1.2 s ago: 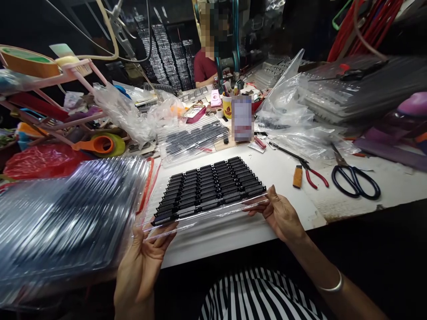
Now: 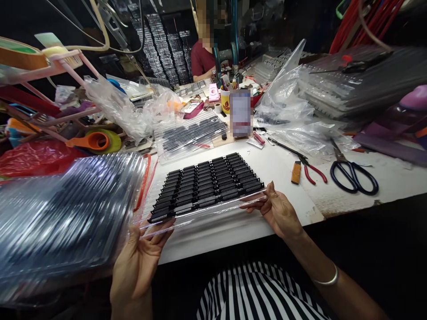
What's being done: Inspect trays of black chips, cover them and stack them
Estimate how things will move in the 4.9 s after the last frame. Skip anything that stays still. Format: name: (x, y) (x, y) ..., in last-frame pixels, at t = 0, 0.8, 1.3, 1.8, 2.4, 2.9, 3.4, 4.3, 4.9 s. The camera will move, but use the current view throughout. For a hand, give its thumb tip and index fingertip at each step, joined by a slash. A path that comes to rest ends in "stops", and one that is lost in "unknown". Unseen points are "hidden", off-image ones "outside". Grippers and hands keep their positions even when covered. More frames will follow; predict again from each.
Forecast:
clear tray of black chips: (204, 188) (209, 188) (212, 190) (199, 210) (199, 213) (201, 222) (204, 212) (213, 204) (212, 198)
left hand: (140, 225)/(152, 213) (138, 223)/(153, 212) (136, 225)/(154, 213) (126, 239)/(137, 221) (183, 257)/(165, 239) (196, 192)/(191, 175) (138, 210)/(137, 197) (155, 210)/(151, 198) (140, 205)/(140, 190)
right hand: (267, 183)/(251, 198) (269, 184)/(253, 199) (271, 183)/(258, 198) (248, 245)/(236, 263) (244, 188)/(237, 182) (207, 306)/(189, 267) (264, 213)/(250, 204) (241, 170)/(246, 154) (262, 179)/(256, 165)

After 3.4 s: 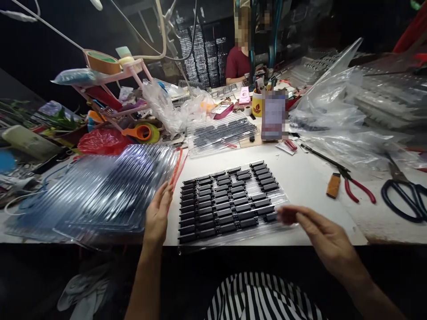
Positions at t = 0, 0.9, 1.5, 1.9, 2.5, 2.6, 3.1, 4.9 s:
clear tray of black chips: (229, 205) (238, 200) (238, 194) (237, 193) (239, 195) (239, 196) (238, 195) (238, 201)
left hand: (174, 191)/(172, 181) (185, 195)/(182, 184) (176, 188)/(175, 175) (173, 188)/(173, 175) (177, 188)/(178, 175) (177, 188)/(177, 175) (177, 187)/(178, 175) (153, 202)/(157, 192)
right hand: (294, 217)/(279, 206) (270, 171)/(276, 157) (293, 184)/(288, 168) (295, 183)/(290, 168) (294, 189)/(286, 170) (293, 190)/(285, 171) (295, 190)/(289, 173) (294, 196)/(284, 182)

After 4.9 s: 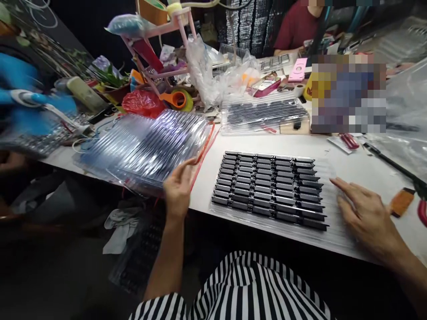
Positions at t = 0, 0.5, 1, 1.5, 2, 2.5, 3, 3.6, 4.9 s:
clear ribbed plastic cover tray: (167, 149) (160, 151) (218, 144) (265, 187) (261, 186) (264, 187) (267, 187) (264, 184) (260, 185)
left hand: (190, 166)/(193, 159) (133, 180)/(133, 180) (178, 181)/(170, 164) (218, 172)/(215, 162) (228, 166)/(226, 155) (235, 170)/(228, 155) (237, 172)/(235, 159) (276, 177)/(269, 160) (229, 173)/(228, 158)
right hand: (339, 199)/(328, 181) (318, 232)/(337, 202) (399, 201)/(372, 169) (359, 194)/(348, 183) (340, 181)/(329, 166) (314, 185)/(307, 169) (300, 196)/(297, 170) (308, 189)/(307, 168) (301, 188)/(302, 167)

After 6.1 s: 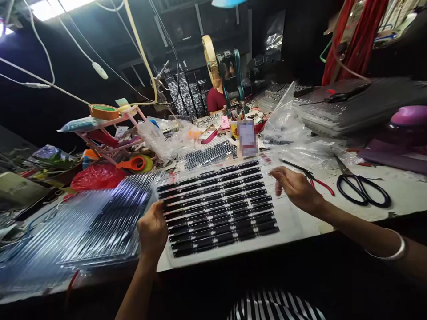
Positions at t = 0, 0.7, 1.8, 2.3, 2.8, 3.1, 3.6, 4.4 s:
clear tray of black chips: (217, 210) (226, 213) stops
clear ribbed plastic cover tray: (217, 208) (230, 218) (229, 217) (229, 219) (229, 213) (228, 212) (227, 186) (260, 159)
left hand: (158, 206)/(165, 204) (212, 206)/(206, 194) (203, 208)/(199, 194) (193, 214)/(192, 200) (186, 220)/(186, 208) (189, 221)/(185, 209) (169, 215)/(173, 205) (188, 215)/(190, 217)
right hand: (275, 174)/(269, 181) (236, 197)/(232, 187) (241, 218)/(236, 195) (260, 210)/(256, 194) (263, 199)/(269, 188) (264, 196)/(267, 185) (282, 182)/(277, 170) (303, 182)/(292, 174)

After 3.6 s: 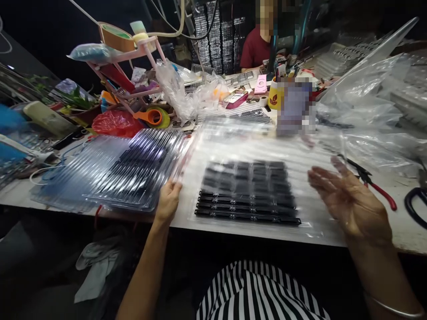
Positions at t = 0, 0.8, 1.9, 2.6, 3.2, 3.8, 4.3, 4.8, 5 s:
clear ribbed plastic cover tray: (257, 164) (305, 140) (310, 135) (310, 133) (314, 126) (260, 168) (241, 195) (218, 144) (197, 147)
left hand: (184, 179)/(188, 169) (203, 184)/(205, 185) (208, 173)/(209, 174) (208, 175)/(208, 176) (207, 186)/(207, 180) (195, 172)/(200, 169) (161, 175)/(171, 170) (211, 208)/(207, 200) (187, 207)/(182, 201)
right hand: (338, 177)/(333, 159) (361, 183)/(347, 169) (364, 184)/(349, 171) (363, 186)/(350, 170) (364, 185)/(350, 172) (335, 179)/(329, 163) (315, 176)/(300, 170) (229, 211)/(229, 207) (267, 176)/(258, 179)

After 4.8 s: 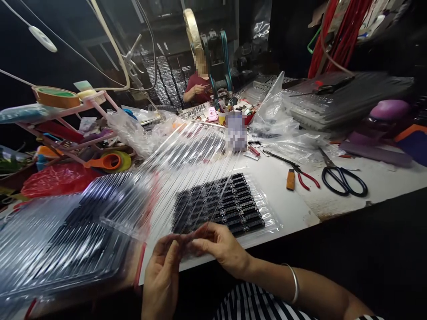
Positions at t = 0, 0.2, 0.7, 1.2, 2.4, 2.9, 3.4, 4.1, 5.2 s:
clear ribbed plastic cover tray: (175, 178) (153, 187) (95, 206) (111, 201) (131, 173) (208, 200) (217, 209) stops
left hand: (178, 243)/(176, 236) (154, 253)/(150, 247) (126, 252)/(121, 249) (145, 243)/(137, 241) (144, 238)/(136, 231) (153, 228)/(158, 220) (162, 231)/(163, 219) (196, 211)/(188, 194) (207, 211)/(199, 194)
right hand: (193, 239)/(196, 234) (218, 195)/(215, 199) (269, 199)/(266, 195) (266, 200)/(258, 193) (261, 186)/(256, 177) (255, 191)/(252, 177) unknown

